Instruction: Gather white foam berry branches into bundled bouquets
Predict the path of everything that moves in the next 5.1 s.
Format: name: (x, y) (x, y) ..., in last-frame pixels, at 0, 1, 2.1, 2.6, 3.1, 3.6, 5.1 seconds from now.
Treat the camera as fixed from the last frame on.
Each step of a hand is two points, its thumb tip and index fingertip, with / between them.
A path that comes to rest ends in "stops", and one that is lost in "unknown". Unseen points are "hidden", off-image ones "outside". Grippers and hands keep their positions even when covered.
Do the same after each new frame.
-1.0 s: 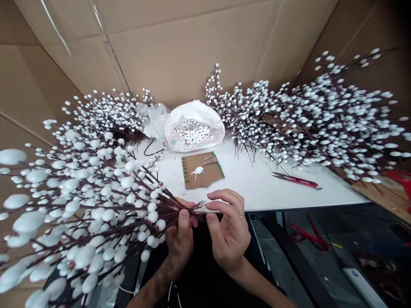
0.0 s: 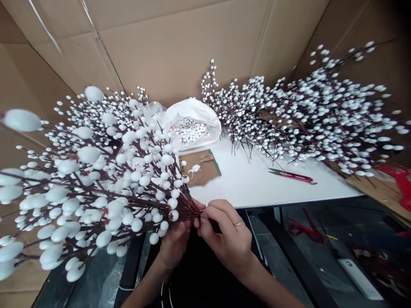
bunch of white foam berry branches: (116, 184) (125, 171) (170, 167) (193, 166) (187, 162) (158, 159) (140, 159)
right hand: (205, 218)/(199, 218) (204, 222)/(197, 219) (214, 207)/(216, 208) (212, 186)/(206, 190) (220, 191)/(215, 196) (214, 219)/(210, 225) (217, 219)/(214, 224)

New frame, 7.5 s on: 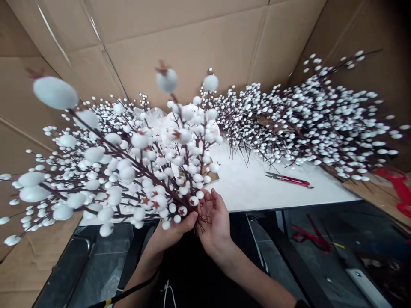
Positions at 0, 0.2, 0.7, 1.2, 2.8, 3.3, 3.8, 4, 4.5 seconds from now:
bunch of white foam berry branches: (145, 167) (152, 172) (181, 178) (177, 179) (217, 150) (194, 154) (208, 152) (208, 146) (207, 148)
left hand: (195, 211)/(198, 203) (197, 217)/(199, 204) (177, 203)/(179, 195) unknown
right hand: (212, 189)/(204, 193) (206, 190)/(196, 188) (198, 211)/(190, 198) (181, 238)/(176, 208) (195, 191)/(189, 191) (190, 214)/(185, 213) (196, 228)/(185, 229) (196, 216)/(189, 219) (198, 223)/(186, 230)

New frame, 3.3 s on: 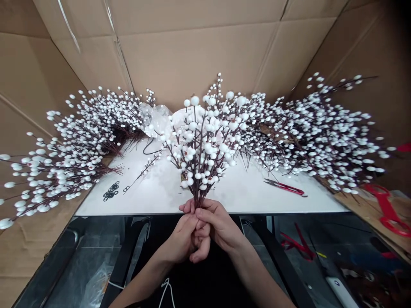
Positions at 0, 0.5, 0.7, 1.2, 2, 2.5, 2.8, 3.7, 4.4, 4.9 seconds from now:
bunch of white foam berry branches: (202, 152) (218, 152) (219, 146) (219, 147) (229, 151) (225, 157) (236, 151) (229, 152) (246, 147) (252, 152)
left hand: (199, 211)/(200, 236) (199, 219)/(199, 238) (200, 217)/(201, 239) unknown
right hand: (195, 209)/(190, 209) (204, 223)/(192, 223) (204, 211)/(196, 214) (207, 218)/(193, 224) (208, 206)/(201, 210) (214, 217)/(195, 206) (213, 223)/(200, 215) (203, 203)/(203, 199) (205, 197)/(211, 194) (205, 198)/(212, 196)

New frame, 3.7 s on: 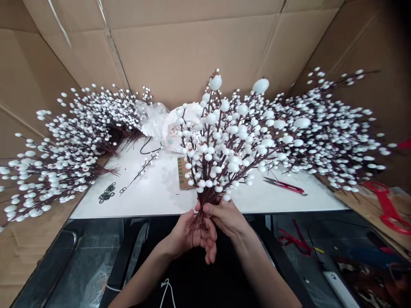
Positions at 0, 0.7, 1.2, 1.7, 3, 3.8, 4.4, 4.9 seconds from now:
bunch of white foam berry branches: (228, 152) (246, 147) (252, 152) (235, 156) (236, 155) (239, 147) (243, 150) (249, 153)
left hand: (193, 206)/(214, 238) (195, 210)/(201, 210) (198, 209)/(201, 214) (193, 214)/(198, 218) (204, 204)/(212, 218) (207, 215)/(205, 207) (205, 201)/(205, 201) (201, 203)/(199, 199)
right hand: (202, 207)/(201, 202) (204, 199)/(210, 196) (203, 201)/(211, 198) (201, 204)/(209, 194) (206, 199)/(207, 198) (217, 191)/(212, 194) (210, 188)/(210, 188) (211, 188)/(211, 189)

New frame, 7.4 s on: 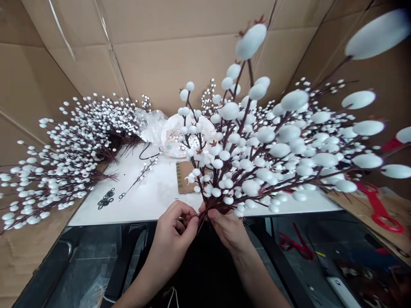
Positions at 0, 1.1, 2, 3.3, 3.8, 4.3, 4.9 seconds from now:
bunch of white foam berry branches: (260, 154) (242, 156) (251, 148) (235, 152) (222, 152) (226, 151) (219, 154)
left hand: (197, 214)/(198, 220) (193, 223)/(198, 227) (195, 212)/(196, 220) (200, 209)/(199, 210) (200, 212)/(198, 216) (199, 209)/(198, 215) (197, 214)/(198, 218)
right hand: (207, 209)/(204, 206) (206, 211)/(210, 200) (215, 198)/(215, 195) (205, 200)/(208, 196) (201, 203)/(205, 199) (201, 204)/(205, 190) (201, 206)/(204, 191)

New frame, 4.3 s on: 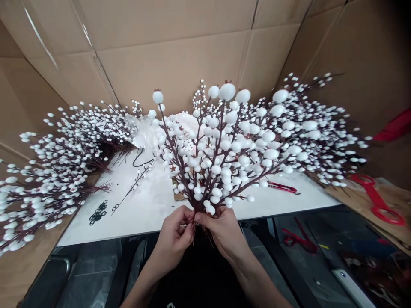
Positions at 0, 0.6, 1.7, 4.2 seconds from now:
bunch of white foam berry branches: (217, 156) (211, 158) (207, 149) (195, 170)
left hand: (193, 219)/(193, 226) (192, 225)/(193, 229) (200, 213)/(206, 228) (184, 237)/(191, 265)

